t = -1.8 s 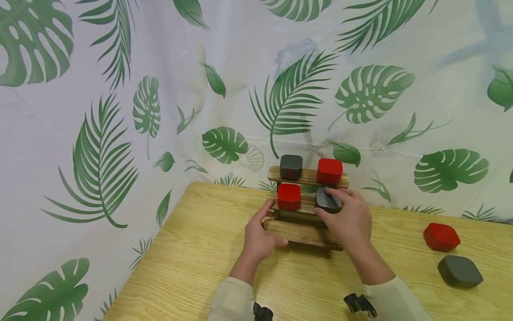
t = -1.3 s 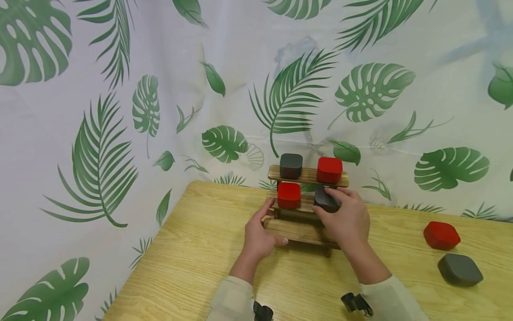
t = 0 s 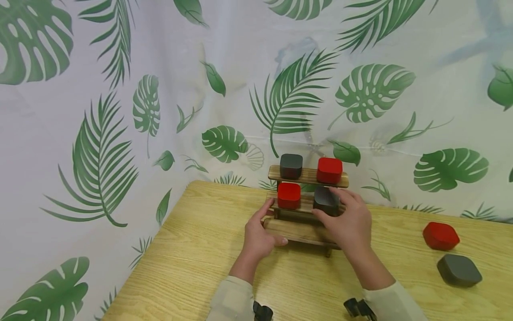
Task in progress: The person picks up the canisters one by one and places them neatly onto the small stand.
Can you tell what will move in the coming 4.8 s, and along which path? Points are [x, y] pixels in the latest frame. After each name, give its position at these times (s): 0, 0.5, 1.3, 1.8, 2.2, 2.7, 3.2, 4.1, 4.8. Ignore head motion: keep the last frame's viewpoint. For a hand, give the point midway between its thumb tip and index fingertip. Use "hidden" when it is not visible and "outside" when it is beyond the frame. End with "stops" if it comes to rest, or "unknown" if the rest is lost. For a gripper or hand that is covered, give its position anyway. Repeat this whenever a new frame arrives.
right hand: [325, 196] [335, 199] [356, 205] [378, 207] [395, 207] [409, 209] [419, 215] [425, 220] [426, 221]

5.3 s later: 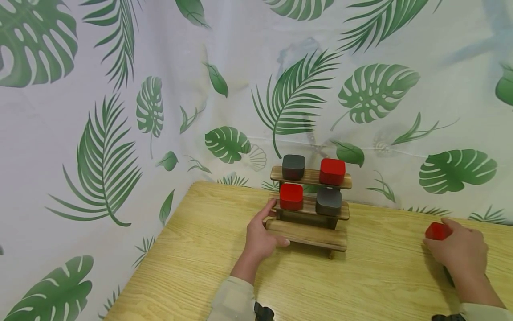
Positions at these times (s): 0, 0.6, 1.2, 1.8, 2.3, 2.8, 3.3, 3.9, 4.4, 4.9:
red square canister: [438, 234] [436, 233] [433, 232] [428, 232] [424, 231] [421, 232] [410, 232] [401, 233] [390, 234] [379, 235]
right hand: [430, 223] [427, 226] [424, 224] [418, 222] [414, 221] [409, 222] [398, 223] [389, 225] [379, 227] [371, 228]

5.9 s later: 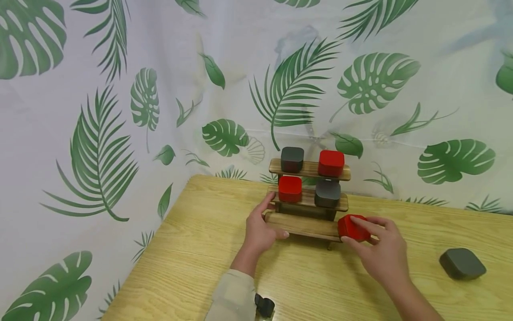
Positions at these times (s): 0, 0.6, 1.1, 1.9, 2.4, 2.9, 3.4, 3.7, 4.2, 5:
red square canister: [354, 228] [345, 228] [333, 227] [322, 225] [314, 224] [306, 223] [297, 222] [293, 221] [290, 218] [288, 217]
right hand: [347, 222] [339, 222] [330, 222] [318, 221] [311, 220] [303, 219] [294, 217] [291, 216] [288, 214] [287, 212]

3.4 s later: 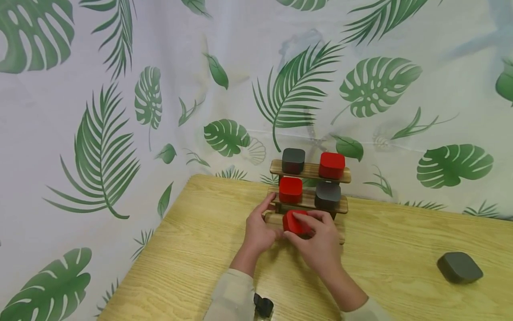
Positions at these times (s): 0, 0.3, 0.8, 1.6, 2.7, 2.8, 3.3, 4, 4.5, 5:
red square canister: [297, 223] [292, 222] [290, 219] stops
right hand: [294, 218] [291, 217] [288, 215] [287, 213] [288, 212] [290, 213] [307, 214] [323, 218] [336, 219] [356, 222]

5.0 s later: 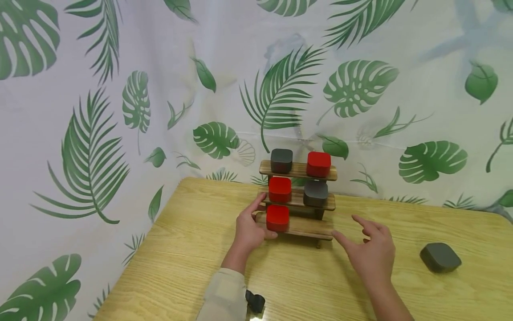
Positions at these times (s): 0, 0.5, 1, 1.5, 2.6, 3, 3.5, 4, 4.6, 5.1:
dark gray square canister: [440, 258] [440, 258] [440, 258] [440, 258] [442, 255] [440, 253] [438, 252] [431, 250] [413, 245] [397, 242]
right hand: [343, 218] [361, 218] [386, 222] [411, 227] [432, 241] [429, 240] [425, 241] [418, 238] [400, 232] [386, 230]

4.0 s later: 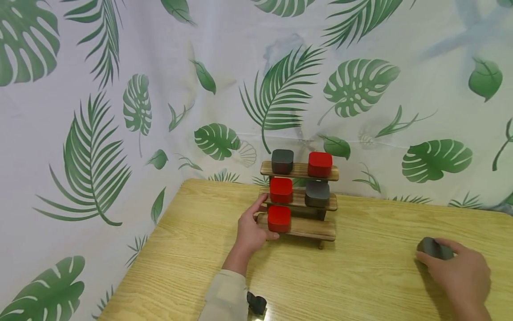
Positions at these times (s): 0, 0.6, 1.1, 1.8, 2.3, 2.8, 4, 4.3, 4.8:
dark gray square canister: [434, 251] [416, 246] [399, 243] [382, 237] [372, 235] [357, 236] [332, 225] [327, 224] [322, 224]
right hand: [423, 239] [404, 233] [389, 231] [373, 226] [364, 225] [351, 224] [329, 218] [324, 217] [320, 218]

